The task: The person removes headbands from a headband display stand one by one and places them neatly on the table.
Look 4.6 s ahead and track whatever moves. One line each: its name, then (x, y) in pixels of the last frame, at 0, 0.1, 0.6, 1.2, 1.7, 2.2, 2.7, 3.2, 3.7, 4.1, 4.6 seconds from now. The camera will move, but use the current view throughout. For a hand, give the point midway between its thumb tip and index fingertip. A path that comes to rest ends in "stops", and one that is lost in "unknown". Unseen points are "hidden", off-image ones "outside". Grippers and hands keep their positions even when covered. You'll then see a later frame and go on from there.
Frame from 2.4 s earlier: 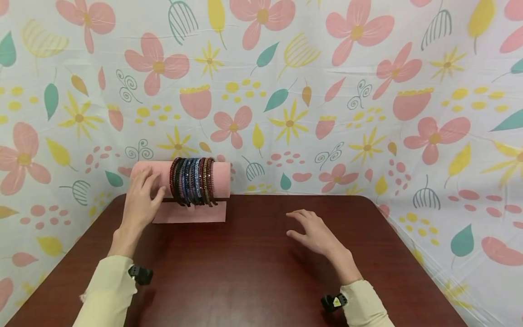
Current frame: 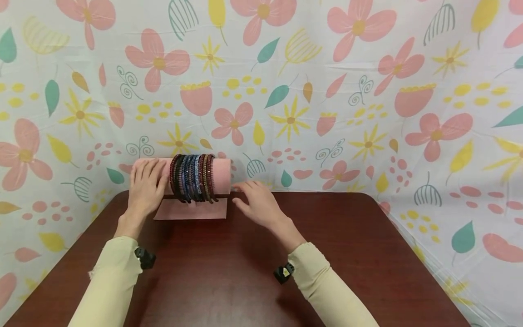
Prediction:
dark red beaded headband: (212, 175) (212, 175) (212, 175) (211, 174) (211, 174) (212, 172) (219, 171) (227, 168) (247, 172) (266, 182) (273, 197)
right hand: (241, 193) (237, 192) (226, 189) (219, 184) (219, 184) (220, 180) (226, 176) (235, 174) (246, 179) (257, 186) (263, 196)

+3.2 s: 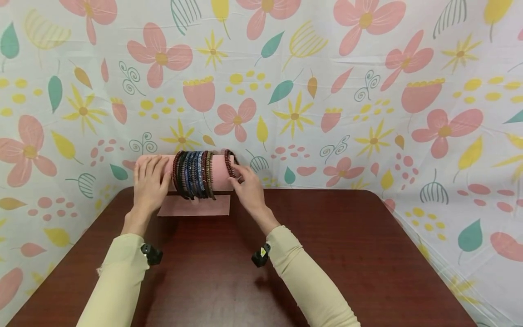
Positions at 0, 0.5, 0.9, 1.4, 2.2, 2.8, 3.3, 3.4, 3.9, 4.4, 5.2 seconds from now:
dark red beaded headband: (230, 165) (250, 169) (269, 180) (276, 195) (280, 203) (268, 202) (263, 200) (261, 200) (254, 199) (254, 200) (252, 204)
right hand: (238, 172) (249, 176) (260, 183) (267, 194) (265, 200) (253, 200) (250, 197) (247, 198) (242, 196) (243, 198) (241, 193)

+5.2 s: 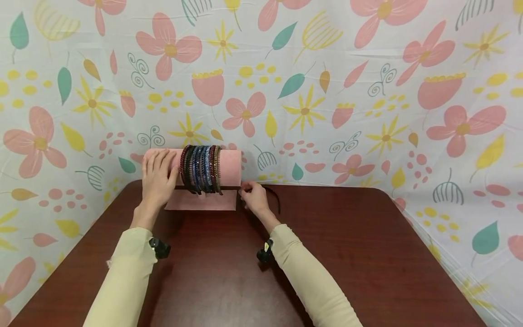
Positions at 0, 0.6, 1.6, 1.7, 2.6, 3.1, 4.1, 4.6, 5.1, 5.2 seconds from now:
gold beaded headband: (217, 169) (217, 169) (217, 169) (217, 169) (217, 169) (217, 166) (224, 165) (233, 161) (242, 160) (245, 160)
right hand: (249, 189) (254, 179) (250, 163) (248, 162) (229, 164) (222, 169) (233, 166) (244, 167) (250, 166) (252, 167)

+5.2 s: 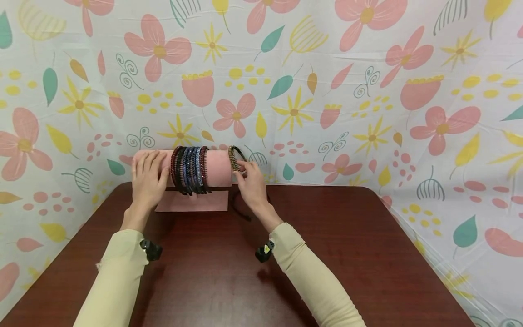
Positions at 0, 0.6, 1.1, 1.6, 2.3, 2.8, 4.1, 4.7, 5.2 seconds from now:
gold beaded headband: (236, 161) (262, 167) (274, 173) (286, 181) (296, 192) (296, 197) (296, 200) stops
right hand: (243, 167) (261, 173) (270, 179) (280, 186) (287, 195) (286, 198) (284, 202) (285, 195) (283, 192)

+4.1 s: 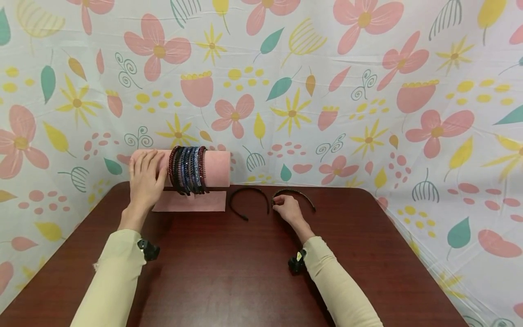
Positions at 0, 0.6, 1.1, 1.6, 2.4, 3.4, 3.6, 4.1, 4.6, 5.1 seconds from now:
right hand: (282, 203) (282, 196) (281, 193) (271, 187) (255, 180) (232, 173) (226, 173) (214, 177) (208, 175) (208, 168)

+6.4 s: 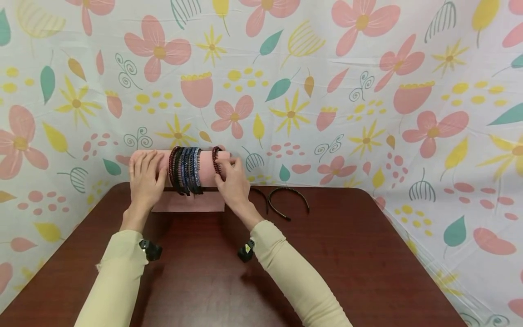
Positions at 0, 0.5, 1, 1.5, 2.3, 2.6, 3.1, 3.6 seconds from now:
maroon beaded headband: (218, 163) (230, 162) (244, 164) (266, 169) (291, 178) (304, 182) (318, 192) (328, 197)
right hand: (224, 167) (232, 167) (244, 168) (260, 171) (284, 178) (297, 181) (310, 188) (317, 194)

